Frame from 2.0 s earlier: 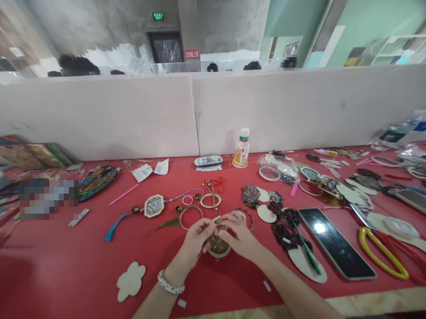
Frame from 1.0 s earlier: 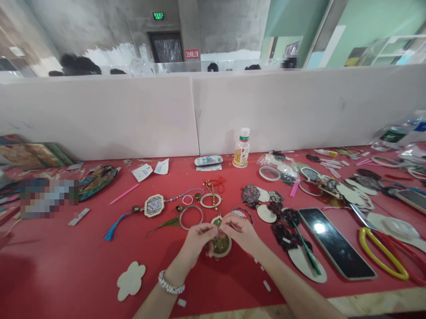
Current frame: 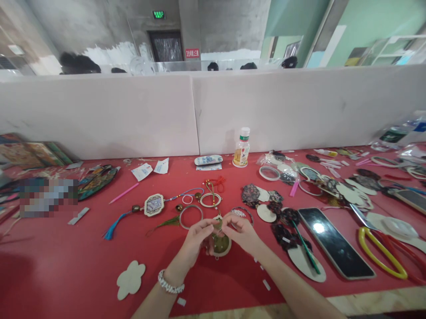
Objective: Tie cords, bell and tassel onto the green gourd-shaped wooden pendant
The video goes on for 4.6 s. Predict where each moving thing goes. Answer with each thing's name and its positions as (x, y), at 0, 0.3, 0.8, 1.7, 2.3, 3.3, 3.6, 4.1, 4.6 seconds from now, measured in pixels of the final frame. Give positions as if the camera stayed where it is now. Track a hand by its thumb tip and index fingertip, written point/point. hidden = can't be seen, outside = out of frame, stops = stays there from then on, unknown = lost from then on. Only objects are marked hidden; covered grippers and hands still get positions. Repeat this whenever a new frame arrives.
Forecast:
left hand: (214, 225)/(219, 225) (216, 228)/(223, 234) (219, 230)/(223, 231) (221, 233)/(222, 234) (216, 225)/(217, 232) (217, 227)/(216, 233) stops
right hand: (223, 226)/(224, 230) (229, 217)/(230, 220) (229, 217)/(231, 220) (224, 230)/(225, 233) stops

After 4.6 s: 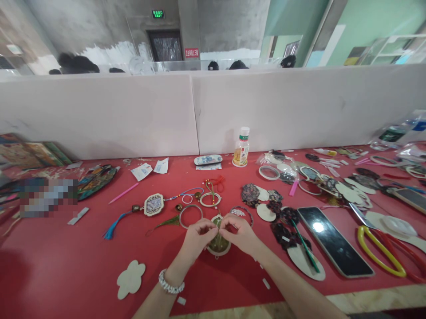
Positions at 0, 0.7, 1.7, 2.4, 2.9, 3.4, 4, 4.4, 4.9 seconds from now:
left hand: (219, 228)/(217, 232) (217, 230)/(216, 234) (211, 227)/(209, 229) (211, 226)/(210, 230) (207, 223)/(215, 228) (217, 228)/(216, 234) (210, 223)/(210, 228) (209, 222)/(208, 229) (213, 225)/(213, 231)
right hand: (221, 230)/(223, 233) (223, 231)/(223, 234) (228, 220)/(231, 222) (229, 221)/(233, 223) (229, 221)/(232, 223) (230, 220)/(233, 222) (229, 221)/(232, 222) (227, 220)/(229, 221) (232, 216)/(228, 212)

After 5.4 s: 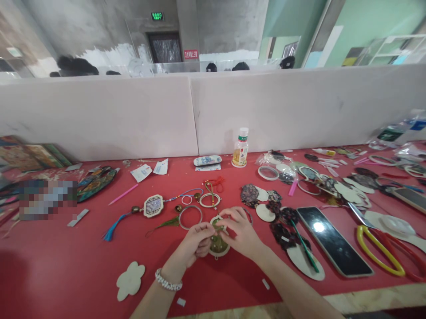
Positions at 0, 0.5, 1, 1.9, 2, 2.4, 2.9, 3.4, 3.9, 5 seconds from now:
thin pale pink cord: (216, 229) (214, 229) (214, 230) (219, 218) (220, 214) (222, 206) (225, 205) (228, 203) (215, 211) (212, 213)
left hand: (214, 228)/(212, 235) (212, 230)/(209, 235) (212, 229)/(209, 235) (214, 228)/(217, 233) (214, 228)/(216, 235) (216, 231)/(219, 234) (219, 236)/(222, 237) (219, 235)/(222, 237) (215, 234)/(218, 226) (216, 228)/(219, 231)
right hand: (223, 230)/(218, 227) (219, 231)/(217, 231) (220, 231)/(216, 230) (226, 208)/(228, 212) (226, 204)/(227, 208) (225, 193)/(227, 196) (229, 191)/(229, 194) (228, 192)/(229, 195) (214, 201)/(216, 205) (211, 204)/(211, 207)

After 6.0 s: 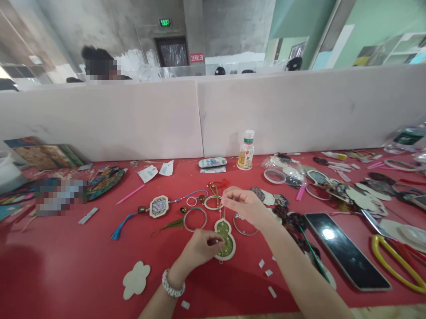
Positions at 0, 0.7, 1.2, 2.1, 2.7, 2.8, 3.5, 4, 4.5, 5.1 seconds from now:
thin pale pink cord: (222, 213) (216, 219) (223, 214) (228, 207) (225, 207) (228, 206) (230, 200) stops
left hand: (223, 240)/(224, 247) (217, 229)/(219, 230) (222, 233)/(223, 235) (219, 231)/(220, 219) (224, 209)/(227, 203) (224, 204)/(229, 202) (228, 204)/(230, 210) (223, 200)/(226, 202) (226, 202)/(228, 207) (225, 199)/(226, 206)
right hand: (223, 200)/(223, 205) (214, 209)/(215, 213) (224, 197)/(224, 202) (230, 195)/(230, 200) (227, 203)/(227, 208) (228, 202)/(228, 206) (236, 195)/(230, 199) (231, 205)/(228, 203) (234, 200)/(231, 203) (232, 201)/(230, 203)

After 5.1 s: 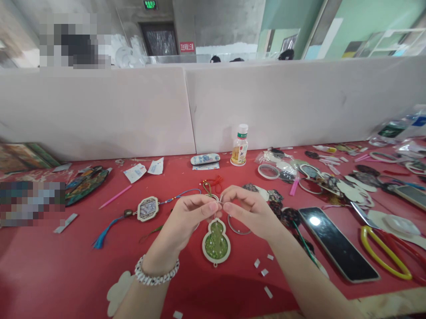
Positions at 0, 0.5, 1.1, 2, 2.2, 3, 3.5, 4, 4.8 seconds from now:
thin pale pink cord: (220, 205) (213, 202) (205, 199) (203, 201) (201, 200) (200, 201) (196, 200) (201, 204) (226, 219)
left hand: (217, 204)/(218, 211) (206, 194)/(209, 211) (194, 186)/(196, 184) (191, 186)/(193, 182) (186, 184)/(188, 179) (187, 186)/(189, 179) (181, 183)/(183, 178) (189, 185)/(192, 183) (227, 225)/(232, 229)
right hand: (225, 206)/(223, 207) (219, 211)/(221, 214) (214, 213)/(218, 214) (225, 206)/(221, 209) (217, 215)/(215, 216) (210, 212)/(208, 216) (209, 215)/(206, 220) (218, 204)/(216, 206) (230, 218)/(229, 219)

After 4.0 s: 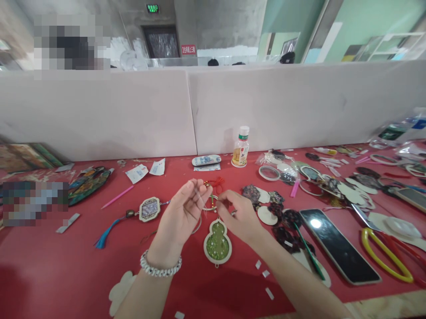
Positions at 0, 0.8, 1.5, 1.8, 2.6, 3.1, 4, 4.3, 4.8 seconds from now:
thin pale pink cord: (204, 204) (228, 218) (228, 211) (229, 210) (220, 242) (219, 258) (212, 264) (211, 266) (207, 252)
left hand: (192, 186)/(195, 183) (230, 224)/(234, 229) (224, 209)/(227, 209) (227, 206)/(227, 206) (220, 228)/(219, 222) (217, 243)/(219, 245) (210, 248)/(211, 252) (208, 248)/(210, 254) (206, 236)/(206, 243)
right hand: (220, 204)/(218, 206) (232, 218)/(231, 218) (238, 202)/(232, 202) (237, 200)/(230, 201) (219, 250)/(219, 259) (223, 270)/(226, 284) (218, 273)/(213, 271) (219, 276)/(214, 279) (226, 266)/(222, 260)

